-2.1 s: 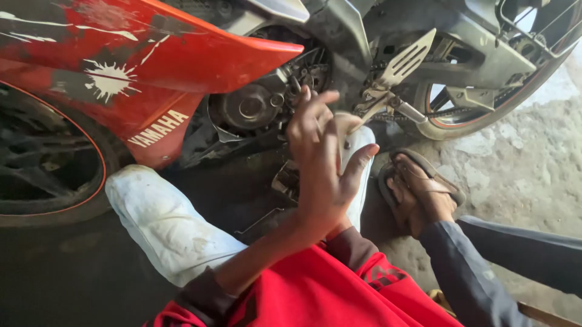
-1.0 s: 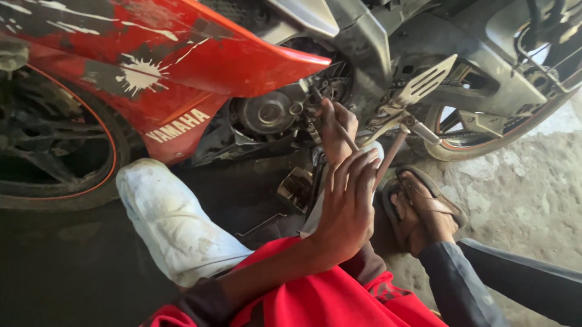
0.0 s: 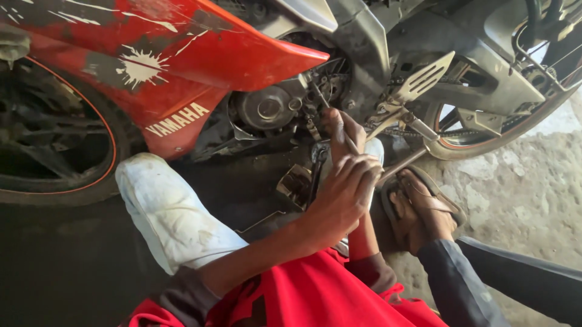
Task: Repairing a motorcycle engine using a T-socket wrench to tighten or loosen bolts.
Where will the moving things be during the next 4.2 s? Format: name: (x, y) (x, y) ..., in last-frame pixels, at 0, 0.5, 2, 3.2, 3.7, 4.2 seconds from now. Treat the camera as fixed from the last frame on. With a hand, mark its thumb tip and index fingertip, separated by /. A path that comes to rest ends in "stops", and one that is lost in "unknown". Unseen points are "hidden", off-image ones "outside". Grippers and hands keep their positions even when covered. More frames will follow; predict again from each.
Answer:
metal T-handle socket wrench: (348, 143) (338, 132) (332, 129) (320, 151) (308, 152) (262, 132)
left hand: (365, 197)/(379, 165) (346, 181)/(364, 154) (341, 181)/(361, 159) (334, 184)/(344, 160) (351, 147)/(323, 140) (275, 90)/(278, 116)
right hand: (334, 111)/(327, 111) (323, 97)/(312, 101) (320, 94)/(307, 94) (298, 101)/(285, 120) (250, 221)/(244, 213) (278, 213)/(286, 160)

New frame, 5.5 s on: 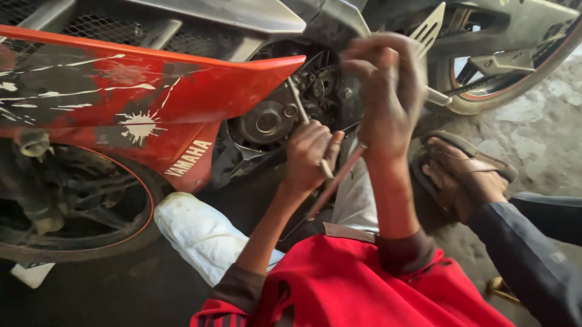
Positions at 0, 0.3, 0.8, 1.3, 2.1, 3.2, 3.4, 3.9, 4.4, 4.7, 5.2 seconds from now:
metal T-handle socket wrench: (320, 158) (328, 158) (300, 148) (327, 153) (321, 155) (314, 134) (323, 152) (329, 140) (331, 148) (329, 148) (319, 150)
left hand: (336, 129)/(324, 147) (342, 121)/(329, 143) (313, 110)/(305, 131) (343, 114)/(330, 136) (334, 112)/(328, 130) (319, 101)/(315, 121) (326, 111)/(318, 134) (352, 115)/(332, 134) (356, 123)/(336, 138) (349, 118)/(331, 136) (343, 119)/(324, 135)
right hand: (409, 51)/(385, 41) (261, 213)/(257, 193) (315, 194)/(321, 147) (306, 232)/(312, 216) (294, 246)/(298, 230) (338, 204)/(332, 185) (340, 181)/(381, 137) (341, 182)/(332, 157) (342, 188)/(338, 178) (340, 189)/(336, 184) (325, 195)/(309, 174)

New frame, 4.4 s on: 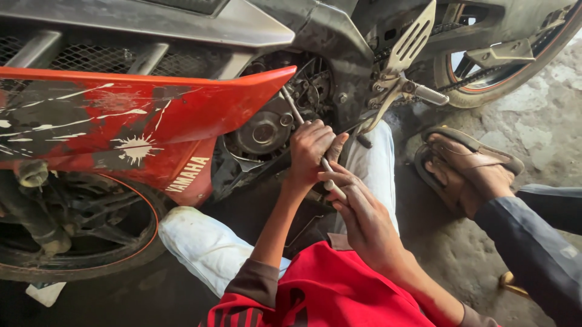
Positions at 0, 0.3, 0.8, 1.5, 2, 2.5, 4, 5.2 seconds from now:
metal T-handle socket wrench: (323, 160) (321, 160) (310, 163) (296, 157) (314, 135) (307, 147) (304, 135) (335, 128)
left hand: (347, 132)/(328, 148) (340, 127)/(323, 146) (334, 128)/(315, 146) (298, 111)/(302, 117) (315, 96)/(309, 102) (304, 96)/(301, 102) (318, 98)/(305, 93) (337, 97)/(318, 83)
right hand: (336, 202)/(331, 192) (333, 204)/(329, 199) (317, 211)/(300, 191) (325, 177)/(329, 142) (290, 190)/(297, 161) (331, 255)/(294, 227) (300, 185)/(297, 133) (336, 195)/(342, 123)

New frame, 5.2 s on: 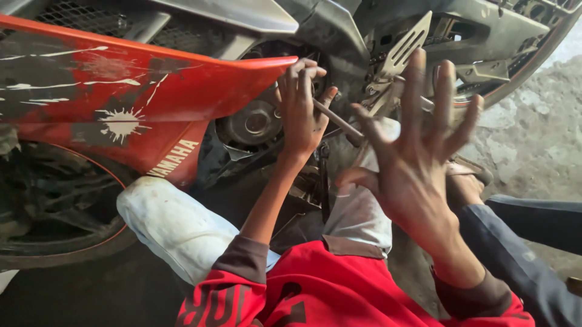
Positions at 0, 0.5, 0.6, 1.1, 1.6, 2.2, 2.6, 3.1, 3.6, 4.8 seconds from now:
metal T-handle socket wrench: (335, 118) (319, 120) (318, 122) (315, 127) (302, 129) (305, 146) (294, 153) (266, 179) (248, 172) (256, 155)
left hand: (339, 87)/(322, 72) (328, 76)/(313, 66) (328, 77)/(312, 67) (327, 86)/(313, 80) (315, 90)/(307, 90) (314, 111)/(310, 108) (300, 119)/(298, 115) (267, 138)/(270, 133) (252, 130)/(256, 128) (266, 138)/(260, 138)
right hand: (337, 176)/(345, 110) (307, 206)/(303, 138) (304, 203)/(304, 128) (303, 187)/(321, 153) (300, 188)/(312, 166) (300, 182)/(308, 182) (285, 199)/(297, 188) (256, 227)/(268, 216) (231, 207)/(242, 207) (254, 173)/(265, 187)

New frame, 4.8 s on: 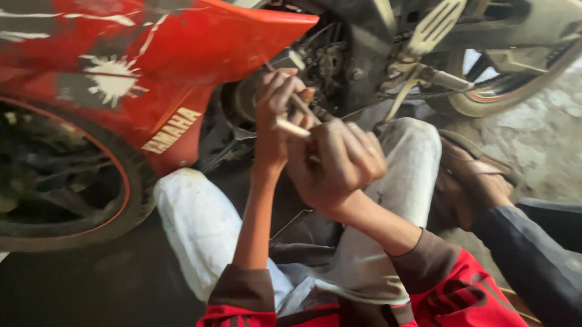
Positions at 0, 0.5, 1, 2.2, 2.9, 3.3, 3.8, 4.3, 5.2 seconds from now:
metal T-handle socket wrench: (302, 109) (315, 114) (289, 125) (287, 139) (278, 133) (304, 134) (302, 135) (317, 146) (302, 148)
left hand: (309, 96)/(302, 94) (293, 109)/(318, 114) (245, 119)/(267, 146) (266, 163)/(271, 130) (295, 145)/(302, 125) (310, 116)/(304, 110) (309, 129)/(312, 120) (313, 119)/(312, 110) (300, 130)/(306, 112)
right hand: (306, 124)/(321, 143) (295, 120)/(314, 111) (275, 153)/(285, 152) (274, 168)/(273, 164) (262, 195)/(264, 179) (269, 171)/(270, 176) (287, 180)/(303, 187) (291, 220)/(266, 202) (262, 213)/(253, 217)

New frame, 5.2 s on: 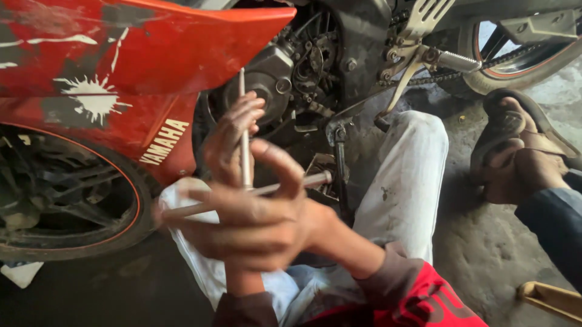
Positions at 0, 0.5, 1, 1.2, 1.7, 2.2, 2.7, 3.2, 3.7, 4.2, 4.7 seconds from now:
metal T-handle socket wrench: (245, 150) (246, 139) (229, 161) (236, 154) (261, 140) (241, 143) (222, 162) (250, 161) (253, 162) (249, 163) (280, 144)
left hand: (252, 128)/(257, 108) (192, 177)/(283, 124) (247, 128)/(243, 118) (249, 124)/(242, 111) (255, 124)/(256, 110) (258, 135)/(243, 110) (237, 115)/(240, 118) (264, 122)/(258, 128) (262, 133)/(255, 120) (217, 142)/(221, 115) (266, 132)/(272, 106)
right hand: (192, 224)/(178, 231) (200, 197)/(239, 168) (214, 242)/(167, 206) (206, 210)/(222, 213) (260, 192)/(279, 151) (220, 188)/(230, 162) (220, 219)/(208, 203) (214, 189)/(227, 200) (270, 249)/(228, 202) (238, 211)/(204, 194) (256, 188)/(304, 157)

